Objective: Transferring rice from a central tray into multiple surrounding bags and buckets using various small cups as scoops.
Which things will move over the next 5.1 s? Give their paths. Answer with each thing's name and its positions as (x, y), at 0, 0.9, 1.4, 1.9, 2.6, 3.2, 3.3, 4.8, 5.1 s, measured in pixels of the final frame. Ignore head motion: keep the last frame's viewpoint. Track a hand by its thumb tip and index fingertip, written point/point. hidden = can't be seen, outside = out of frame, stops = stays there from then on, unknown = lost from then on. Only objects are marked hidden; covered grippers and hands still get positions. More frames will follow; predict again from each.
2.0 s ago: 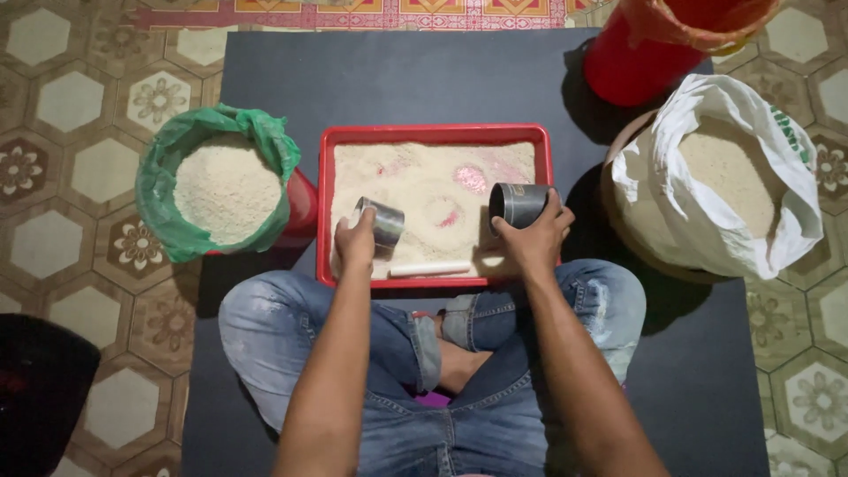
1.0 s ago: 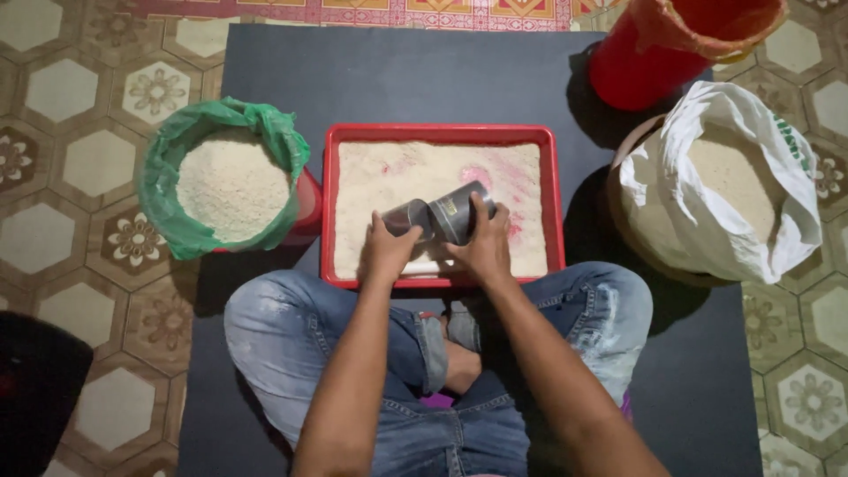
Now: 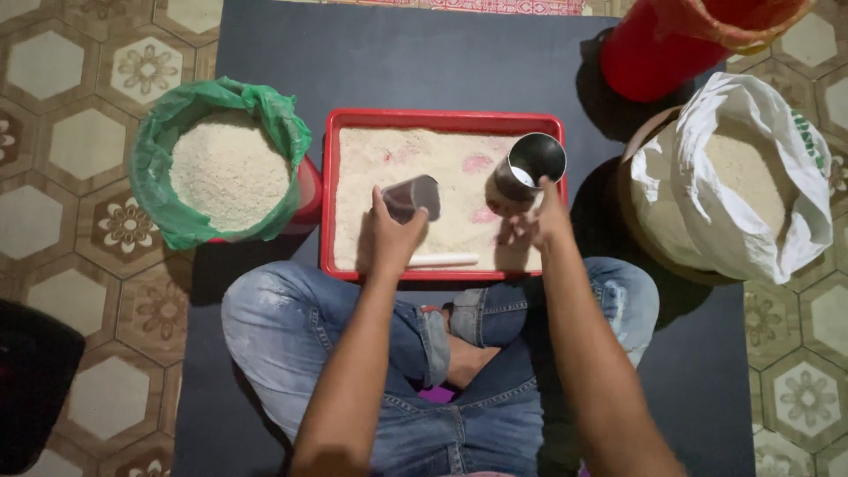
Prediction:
small steel cup: (412, 200) (494, 215) (500, 212) (641, 181) (734, 178) (751, 179) (760, 178) (576, 128) (810, 112)
left hand: (426, 214)/(375, 186) (465, 273)/(461, 256) (430, 280)/(438, 268) (430, 276)/(438, 271) (431, 273)/(436, 265) (421, 280)/(413, 249) (400, 268)/(394, 238) (388, 249)/(382, 243) (381, 247)/(376, 243)
right hand: (547, 173)/(547, 189) (527, 183)/(509, 207) (542, 184)/(515, 201) (697, 182)/(656, 174) (703, 183)/(759, 157) (782, 189)/(752, 189) (800, 189)/(769, 187) (548, 179)/(620, 110) (751, 107)/outside

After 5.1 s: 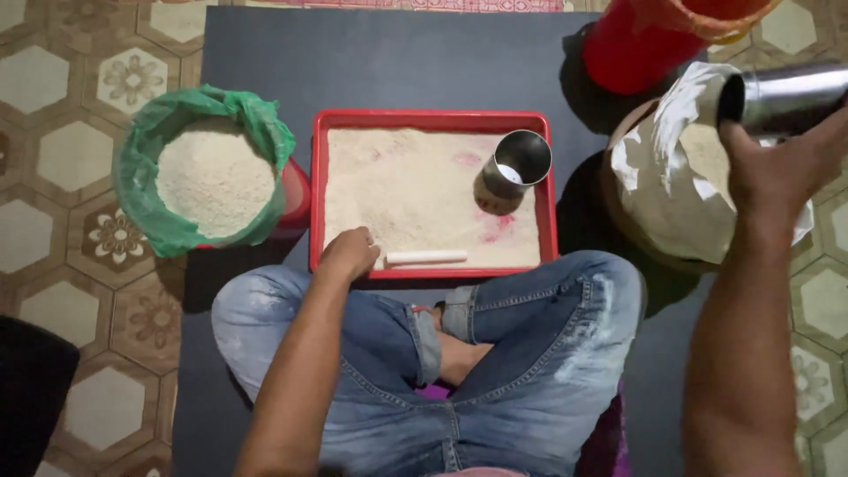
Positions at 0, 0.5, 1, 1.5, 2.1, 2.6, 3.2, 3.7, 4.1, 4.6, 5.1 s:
small steel cup: (784, 101) (686, 148) (699, 156) (780, 134) (573, 124) (470, 153) (651, 106) (762, 152) (706, 175) (701, 165) (752, 160)
right hand: (728, 97)/(836, 84) (669, 161)/(688, 139) (722, 167)/(712, 169) (835, 138)/(796, 127) (599, 135)/(605, 102) (462, 187)/(494, 123) (611, 151)/(707, 91) (725, 161)/(766, 148) (690, 185)/(721, 170) (727, 175)/(729, 196) (825, 152)/(768, 133)

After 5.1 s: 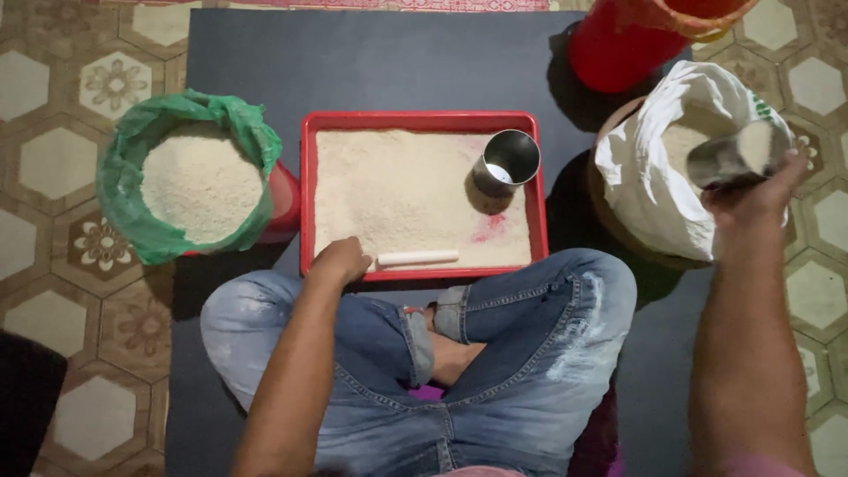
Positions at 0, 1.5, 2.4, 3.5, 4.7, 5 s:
small steel cup: (735, 156) (447, 111) (701, 132) (701, 157) (477, 140) (441, 142)
right hand: (805, 148)/(751, 129) (441, 150)/(461, 87) (679, 157)/(738, 109) (733, 156)/(705, 152) (456, 164)/(507, 109) (441, 180)/(450, 109)

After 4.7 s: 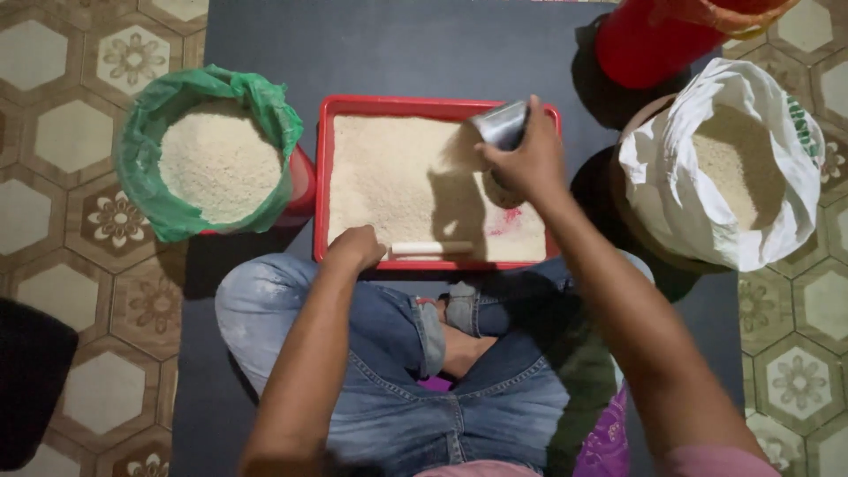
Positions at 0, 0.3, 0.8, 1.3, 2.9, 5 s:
small steel cup: (502, 129) (467, 129) (754, 101) (731, 181) (717, 106) (495, 194)
left hand: (381, 249)/(368, 240) (380, 247)/(373, 234) (382, 242)/(380, 239) (379, 243)/(374, 240) (382, 247)/(374, 242) (497, 378)/(484, 374)
right hand: (480, 153)/(535, 99) (463, 168)/(479, 95) (689, 115)/(829, 81) (710, 188)/(769, 164) (760, 109)/(723, 99) (476, 219)/(524, 168)

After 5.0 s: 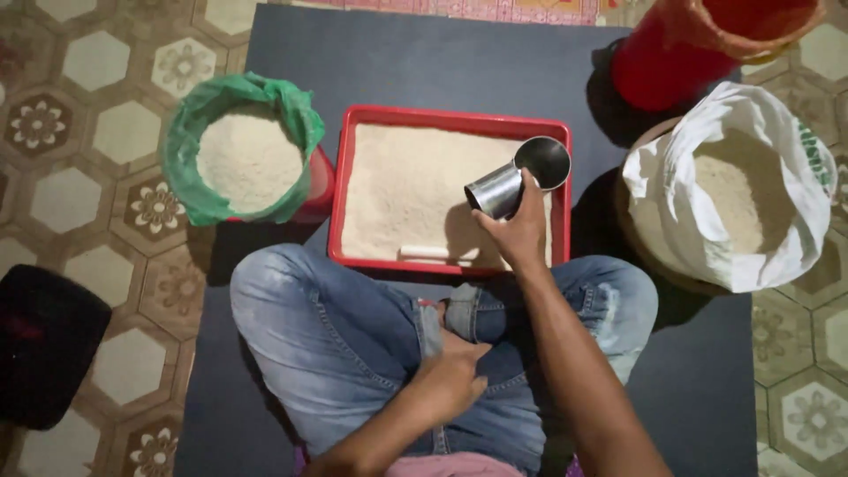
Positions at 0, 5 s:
small steel cup: (496, 192) (472, 231)
right hand: (477, 215)/(525, 168) (590, 266)/(588, 297)

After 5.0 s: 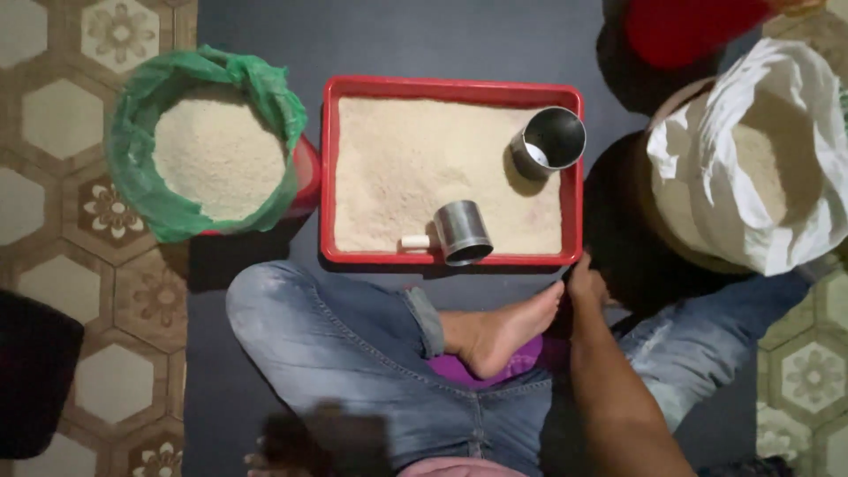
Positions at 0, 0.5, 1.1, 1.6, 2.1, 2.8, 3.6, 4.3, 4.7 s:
right hand: (587, 250)/(584, 279) (584, 244)/(596, 236) (573, 248)/(583, 225) (625, 264)/(631, 253) (563, 264)/(561, 245) (564, 256)/(564, 247) (579, 184)/(578, 178) (503, 246)/(524, 200) (489, 248)/(487, 198)

